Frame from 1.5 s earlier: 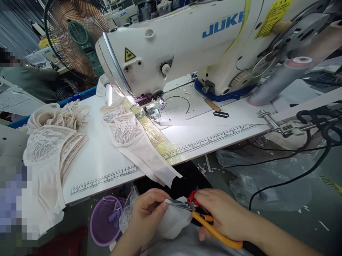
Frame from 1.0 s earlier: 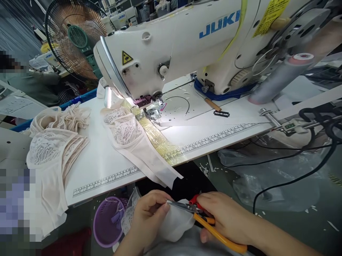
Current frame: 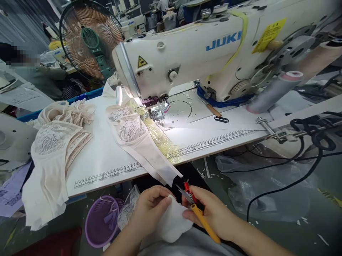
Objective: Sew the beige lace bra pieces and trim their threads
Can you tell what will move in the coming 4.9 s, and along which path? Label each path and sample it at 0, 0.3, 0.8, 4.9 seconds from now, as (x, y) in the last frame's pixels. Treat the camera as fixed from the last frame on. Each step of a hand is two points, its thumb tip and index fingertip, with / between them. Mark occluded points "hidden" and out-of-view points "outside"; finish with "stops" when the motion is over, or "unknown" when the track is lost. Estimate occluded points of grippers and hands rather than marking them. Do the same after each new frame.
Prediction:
orange and red handled scissors: (194, 206) (200, 198) (201, 196) (162, 211)
beige lace bra piece: (163, 220) (145, 214) (150, 220) hidden
left hand: (172, 196)/(173, 201) (182, 201)/(182, 208) (150, 201)/(152, 206) unknown
right hand: (182, 213)/(191, 208) (183, 210)/(188, 202) (189, 200)/(194, 200) (171, 209)/(168, 210)

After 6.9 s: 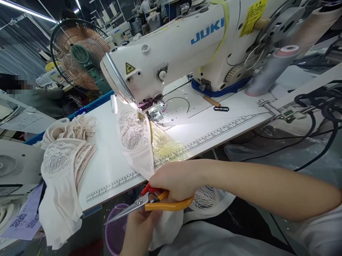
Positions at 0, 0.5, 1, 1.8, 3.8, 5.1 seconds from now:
orange and red handled scissors: (152, 201) (155, 195) (195, 222) (189, 220) (197, 221) hidden
beige lace bra piece: (170, 222) (169, 223) (166, 217) (166, 228) (180, 230) (169, 242)
left hand: (162, 205)/(163, 204) (162, 203)/(163, 207) (156, 207)/(155, 216) (159, 212)/(157, 220) (181, 219)/(181, 224) (154, 220)/(155, 222)
right hand: (168, 202)/(168, 195) (169, 203)/(168, 195) (203, 246)/(205, 238) (191, 242)/(203, 235) (196, 221)/(197, 216) unknown

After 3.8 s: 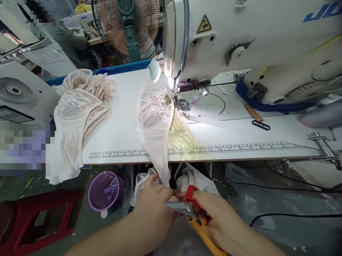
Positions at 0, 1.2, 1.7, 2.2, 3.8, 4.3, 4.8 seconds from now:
orange and red handled scissors: (193, 213) hidden (243, 206) (231, 196) hidden hidden hidden
beige lace bra piece: (174, 213) (166, 220) (193, 225) (201, 223) (191, 217) (191, 217) (190, 213)
left hand: (177, 205)/(176, 209) (156, 197)/(156, 198) (188, 203)/(189, 185) (198, 209)/(200, 194) (196, 195)/(190, 199) (197, 196)/(190, 200) (195, 189)/(184, 193)

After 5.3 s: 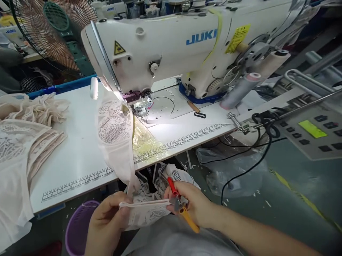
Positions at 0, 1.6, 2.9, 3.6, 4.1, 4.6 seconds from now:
orange and red handled scissors: (180, 205) (184, 215) (192, 216) (181, 215) (195, 197) (189, 191)
beige lace bra piece: (149, 212) (146, 222) (155, 218) (151, 217) (166, 231) (170, 217)
left hand: (128, 205)/(127, 204) (122, 198)/(124, 207) (130, 219)/(138, 224) (133, 205)/(134, 209) (160, 212)/(159, 199) (166, 211)/(167, 208)
right hand: (171, 208)/(169, 203) (173, 219)/(161, 208) (184, 212)/(171, 208) (177, 218)/(172, 216) (173, 209)/(166, 202) (163, 199)/(167, 200)

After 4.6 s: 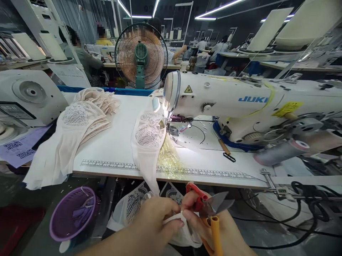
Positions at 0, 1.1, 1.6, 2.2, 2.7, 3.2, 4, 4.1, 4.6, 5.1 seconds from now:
orange and red handled scissors: (211, 213) (194, 224) (194, 222) (194, 219) (182, 222) (181, 235) (177, 245) (178, 249) (147, 217) (154, 216)
beige lace bra piece: (183, 229) (170, 228) (167, 228) (165, 227) (154, 217) (143, 222) (123, 244) (120, 248) (123, 221) (125, 212)
left hand: (178, 223)/(179, 221) (175, 209)/(168, 213) (175, 208)/(167, 210) (175, 208)/(165, 209) (153, 198)/(150, 204) (124, 210)/(125, 210) (91, 237)/(97, 234) (83, 238)/(86, 238) (106, 188)/(110, 184) (138, 196)/(143, 197)
right hand: (183, 208)/(186, 211) (194, 246)/(192, 242) unknown

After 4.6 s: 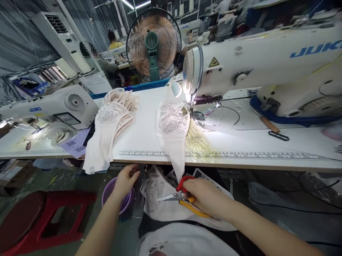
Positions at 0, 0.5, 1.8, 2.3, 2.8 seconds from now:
orange and red handled scissors: (183, 197) (189, 197) (247, 209) (262, 228) (194, 222)
beige lace bra piece: (160, 199) (161, 193) (192, 201) (196, 210) (181, 212)
left hand: (141, 172)/(143, 170) (170, 180)/(175, 181) (164, 192)/(164, 199) (163, 201)/(163, 207) (180, 207)/(183, 205)
right hand: (191, 196)/(189, 199) (194, 194)/(194, 197) (228, 202)/(224, 200) (242, 213)/(239, 215) (202, 215)/(195, 218)

